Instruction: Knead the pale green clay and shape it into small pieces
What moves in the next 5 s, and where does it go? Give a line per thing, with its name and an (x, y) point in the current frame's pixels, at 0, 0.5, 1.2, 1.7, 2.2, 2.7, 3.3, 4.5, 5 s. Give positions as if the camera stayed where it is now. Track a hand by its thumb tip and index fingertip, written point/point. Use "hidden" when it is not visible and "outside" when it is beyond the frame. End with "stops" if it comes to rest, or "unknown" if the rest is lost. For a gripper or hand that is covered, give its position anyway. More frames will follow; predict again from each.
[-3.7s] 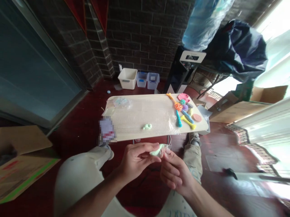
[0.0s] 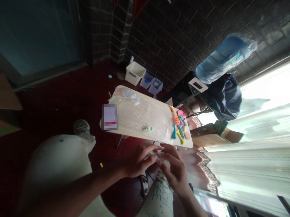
pale green clay lump: (152, 154) (152, 152) (152, 148) (156, 153) (156, 159) (156, 166) (162, 190) (156, 176) (154, 181)
small clear plastic bag: (157, 155) (160, 152) (158, 151) (159, 153) (164, 165) (158, 165) (163, 185) (161, 176) (158, 180)
left hand: (158, 158)/(164, 150) (159, 150)/(163, 152) (158, 148)/(161, 148) (157, 149)/(159, 150) (166, 167)/(167, 162) (165, 159)/(162, 161) (167, 169)/(165, 175) (155, 180)/(152, 175) (154, 185)/(157, 172)
right hand: (160, 163)/(157, 157) (159, 164)/(158, 153) (158, 163)/(159, 149) (156, 169)/(155, 147) (160, 175)/(158, 160) (161, 168)/(156, 171) (162, 189)/(161, 191) (167, 192)/(164, 181) (163, 200)/(159, 185)

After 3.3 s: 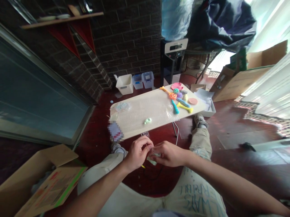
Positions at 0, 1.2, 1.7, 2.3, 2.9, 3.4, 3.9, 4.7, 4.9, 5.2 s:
pale green clay lump: (152, 160) (145, 153) (144, 157) (147, 155) (149, 156) (151, 158) (149, 154) (146, 152) (149, 158) (147, 164)
small clear plastic bag: (153, 157) (149, 151) (147, 155) (149, 154) (152, 156) (154, 159) (153, 155) (150, 154) (152, 161) (149, 168)
left hand: (152, 144)/(153, 149) (147, 156)/(146, 154) (149, 159)/(148, 150) (148, 158)/(152, 152) (147, 156)/(151, 154) (147, 157)/(152, 157) (150, 161)/(148, 148) (141, 154)/(140, 160) (144, 160)/(142, 165) (142, 160)/(141, 166)
right hand: (152, 160)/(154, 162) (153, 160)/(146, 154) (152, 166)/(142, 158) (151, 161)/(147, 155) (159, 162)/(152, 153) (155, 163)/(152, 161) (154, 156)/(154, 156) (163, 148)/(160, 150) (155, 149)/(150, 146) (149, 160)/(151, 160)

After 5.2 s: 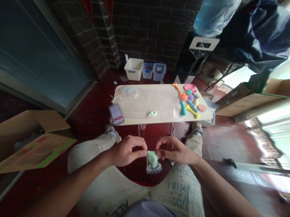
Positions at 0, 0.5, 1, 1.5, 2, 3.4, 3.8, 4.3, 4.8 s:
pale green clay lump: (152, 158) (151, 149) (150, 139) (147, 139) (159, 118) (159, 107) (159, 106) (156, 105) (155, 103)
small clear plastic bag: (154, 163) (150, 154) (151, 141) (146, 142) (159, 121) (159, 109) (159, 107) (155, 106) (155, 104)
left hand: (148, 152)/(145, 158) (148, 146)/(143, 150) (148, 135)/(143, 140) (145, 133)/(140, 137) (159, 112)/(153, 116) (158, 104)/(154, 108) (157, 102)/(155, 106) (154, 102)/(154, 105) (153, 100)/(152, 102)
right hand: (156, 155)/(156, 154) (155, 144)/(158, 146) (154, 138)/(152, 140) (153, 134)/(154, 137) (163, 111)/(162, 114) (161, 103)/(162, 106) (162, 102)/(162, 105) (159, 102)/(160, 105) (159, 100)/(159, 103)

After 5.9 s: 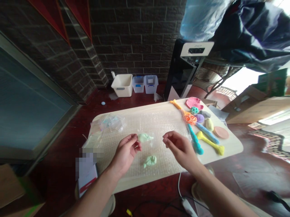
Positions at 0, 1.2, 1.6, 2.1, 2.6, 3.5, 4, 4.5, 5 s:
pale green clay lump: (144, 138) (150, 146) (147, 145) (145, 144) (146, 145) (148, 147) (148, 146) (151, 141) (149, 140)
small clear plastic bag: (146, 139) (151, 147) (147, 146) (146, 144) (147, 145) (149, 147) (148, 146) (152, 141) (150, 140)
left hand: (140, 136)/(138, 137) (147, 141)/(147, 145) (142, 141)/(142, 145) (141, 140)/(142, 145) (142, 140)/(144, 144) (145, 141)/(143, 147) (142, 143)/(141, 144) (147, 143)/(145, 143) (144, 142)/(143, 145)
right hand: (165, 137)/(164, 139) (154, 148)/(153, 153) (154, 152)/(152, 152) (150, 149)/(151, 151) (151, 150)/(152, 152) (152, 150)/(153, 156) (151, 148)/(150, 153) (155, 143)/(158, 153) (155, 142)/(153, 147)

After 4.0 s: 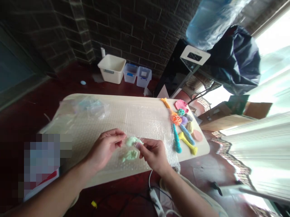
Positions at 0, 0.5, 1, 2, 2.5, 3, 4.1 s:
pale green clay lump: (132, 142) (137, 136) (135, 135) (130, 138) (132, 140) (131, 138) (135, 141)
small clear plastic bag: (133, 142) (139, 137) (137, 136) (131, 138) (133, 140) (132, 139) (136, 141)
left hand: (127, 137)/(125, 138) (133, 139)/(130, 138) (129, 137)/(127, 140) (125, 134)/(124, 140) (127, 137)/(124, 143) (125, 132)/(123, 138) (131, 136)/(129, 142)
right hand: (136, 144)/(133, 149) (142, 139)/(142, 150) (142, 138)/(138, 143) (138, 142)/(142, 144) (135, 144)/(139, 148) (140, 145)/(139, 144) (140, 144)/(136, 144)

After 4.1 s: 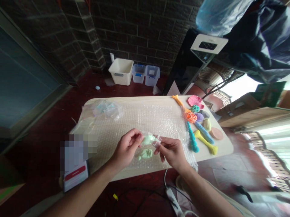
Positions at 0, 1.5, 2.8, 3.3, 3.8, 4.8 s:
pale green clay lump: (149, 139) (150, 133) (151, 131) (154, 137) (153, 139) (166, 139)
small clear plastic bag: (150, 140) (152, 135) (148, 129) (149, 135) (148, 138) (137, 131)
left hand: (145, 135)/(143, 140) (143, 135)/(143, 141) (142, 127)/(141, 131) (148, 135)/(143, 139) (148, 137)/(144, 141) (138, 129)/(132, 125)
right hand: (154, 143)/(150, 142) (157, 138)/(152, 139) (157, 139)/(154, 142) (157, 143)/(154, 144) (158, 141)/(155, 148) (174, 125)/(163, 132)

